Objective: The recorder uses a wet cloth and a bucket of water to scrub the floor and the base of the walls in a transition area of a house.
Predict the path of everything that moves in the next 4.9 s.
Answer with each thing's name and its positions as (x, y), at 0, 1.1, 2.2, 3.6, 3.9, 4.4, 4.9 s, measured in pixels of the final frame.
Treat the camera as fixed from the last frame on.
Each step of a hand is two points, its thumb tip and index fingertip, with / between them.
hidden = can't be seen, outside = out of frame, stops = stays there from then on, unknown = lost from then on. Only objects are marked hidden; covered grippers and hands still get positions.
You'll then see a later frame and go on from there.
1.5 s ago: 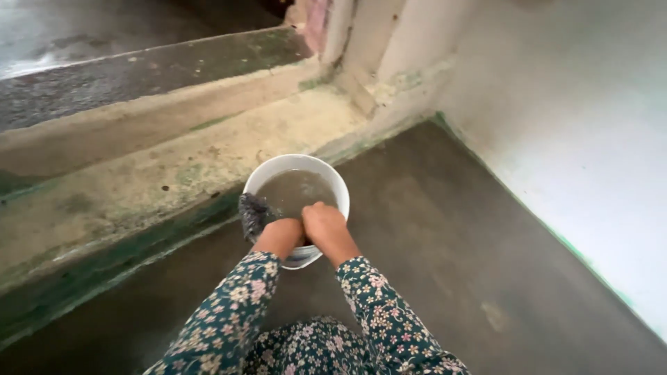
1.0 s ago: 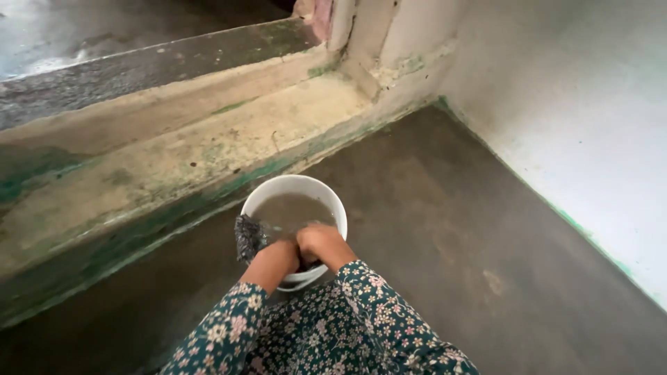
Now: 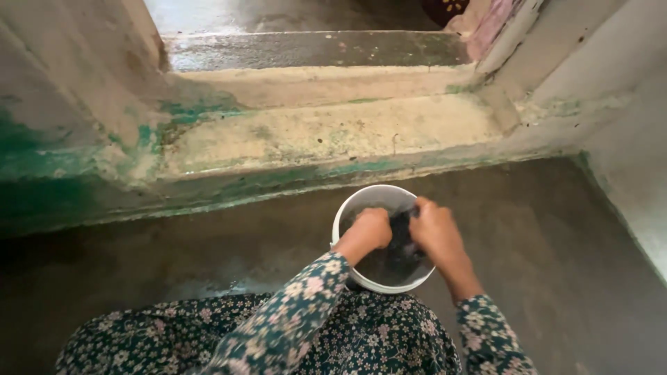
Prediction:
dark grey speckled cloth: (401, 240) (373, 230) (381, 232) (393, 216) (392, 216) (395, 222) (403, 227)
left hand: (381, 238)/(380, 227) (382, 209)/(383, 217) (352, 209)/(369, 212) (372, 198)/(391, 203) (362, 186)/(383, 210) (388, 198)/(398, 205) (389, 199)/(391, 203)
right hand: (417, 218)/(415, 209) (369, 231)/(371, 228) (391, 233)/(383, 221) (396, 190)/(407, 178) (389, 188)/(416, 184) (395, 194)/(403, 197) (424, 192)/(403, 197)

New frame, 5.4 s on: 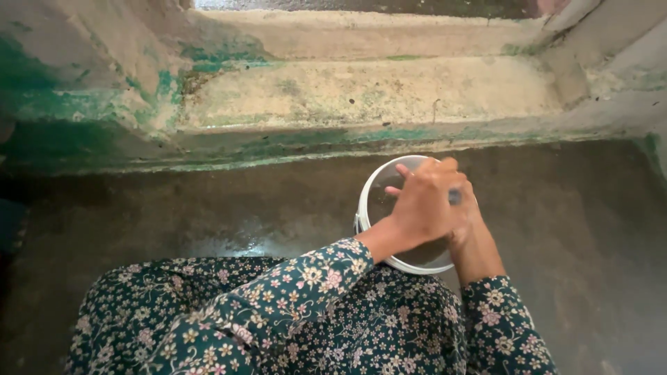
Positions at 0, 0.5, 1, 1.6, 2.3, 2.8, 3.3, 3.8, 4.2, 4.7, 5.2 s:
dark grey speckled cloth: (453, 197) (451, 194) (432, 196) (446, 180) (191, 195) (201, 233) (204, 222) (202, 223) (66, 241) outside (94, 234)
left hand: (462, 202)/(457, 193) (464, 223)/(460, 218) (460, 240)/(462, 236) (438, 170)/(428, 169) (172, 196)/(159, 184) (160, 245)/(152, 214) (213, 250)/(198, 209) (208, 237)/(197, 210) (79, 246)/(59, 226) (7, 257)/outside (115, 247)/(86, 224)
right hand: (454, 169)/(426, 162) (429, 183)/(421, 180) (418, 197)/(423, 202) (450, 138)/(426, 156) (204, 149)/(212, 148) (224, 252)/(220, 239) (210, 220)/(232, 194) (203, 220)/(223, 195) (76, 238)/(81, 208) (6, 250)/outside (128, 231)/(145, 201)

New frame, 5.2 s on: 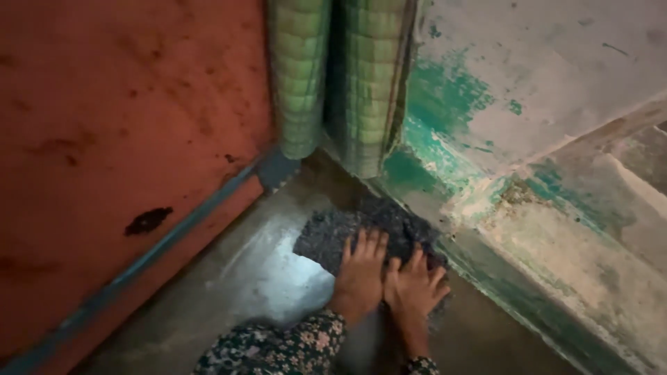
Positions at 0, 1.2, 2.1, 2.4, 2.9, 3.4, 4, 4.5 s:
dark grey speckled cloth: (373, 237) (330, 216) (316, 205) (325, 206) (398, 268) (367, 248) (323, 216) (333, 230)
left hand: (382, 265)/(380, 230) (353, 235)/(339, 208) (330, 215)/(320, 184) (347, 217)/(327, 187) (422, 307)/(412, 273) (371, 272)/(362, 236) (338, 230)/(316, 203) (351, 256)/(335, 226)
right hand: (395, 258)/(417, 243) (361, 226)/(370, 203) (328, 192)/(333, 162) (344, 199)/(352, 182) (429, 295)/(446, 270) (380, 255)/(397, 224) (335, 198)/(339, 170) (363, 224)/(370, 197)

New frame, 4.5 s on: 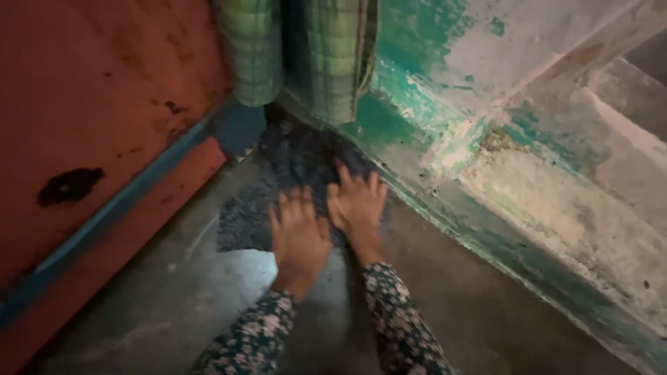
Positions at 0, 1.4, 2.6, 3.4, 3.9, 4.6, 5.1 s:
dark grey speckled cloth: (302, 193) (222, 241) (199, 261) outside outside outside (234, 371)
left hand: (322, 218)/(304, 188) (227, 287)/(216, 251) (184, 257)/(158, 243) outside outside outside outside/(232, 366)
right hand: (334, 184)/(341, 158) (233, 221)/(258, 185) (189, 230)/(205, 198) (55, 367)/(82, 309) outside outside (273, 360)/(273, 323)

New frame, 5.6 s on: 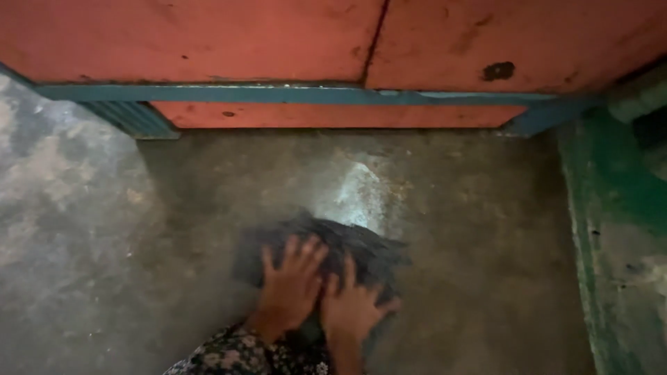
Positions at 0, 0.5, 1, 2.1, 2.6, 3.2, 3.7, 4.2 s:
dark grey speckled cloth: (323, 260) (335, 204) (450, 312) (518, 170) (540, 147) (533, 161) (480, 247) (380, 250)
left hand: (320, 278)/(323, 247) (341, 205)/(328, 179) (464, 337)/(463, 306) (532, 203)/(539, 167) (613, 139)/(607, 111) (574, 190)/(585, 159) (468, 268)/(471, 240) (374, 267)/(363, 228)
right hand: (334, 278)/(353, 256) (349, 205)/(362, 180) (462, 336)/(489, 329) (557, 168)/(582, 156) (582, 131)/(603, 118) (576, 148)/(597, 135) (515, 230)/(551, 240) (393, 228)/(426, 203)

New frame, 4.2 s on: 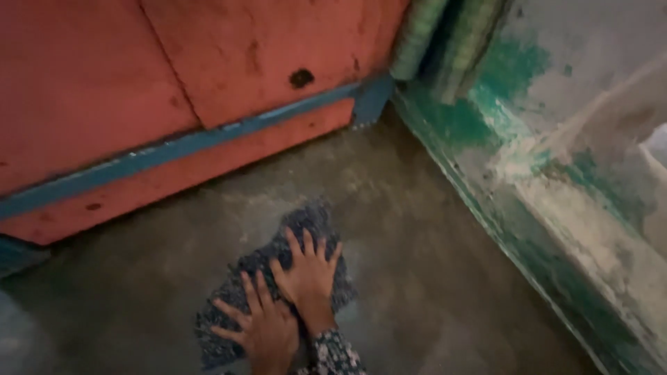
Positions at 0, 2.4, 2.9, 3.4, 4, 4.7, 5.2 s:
dark grey speckled cloth: (276, 286) hidden hidden (333, 230) (470, 141) (448, 109) (449, 151)
folded green woven mat: (448, 44) outside outside outside stops
right hand: (273, 262)/(292, 228) outside outside (371, 225)/(404, 219) (485, 123)/(515, 104) (438, 67)/(449, 37) (463, 117)/(483, 94)

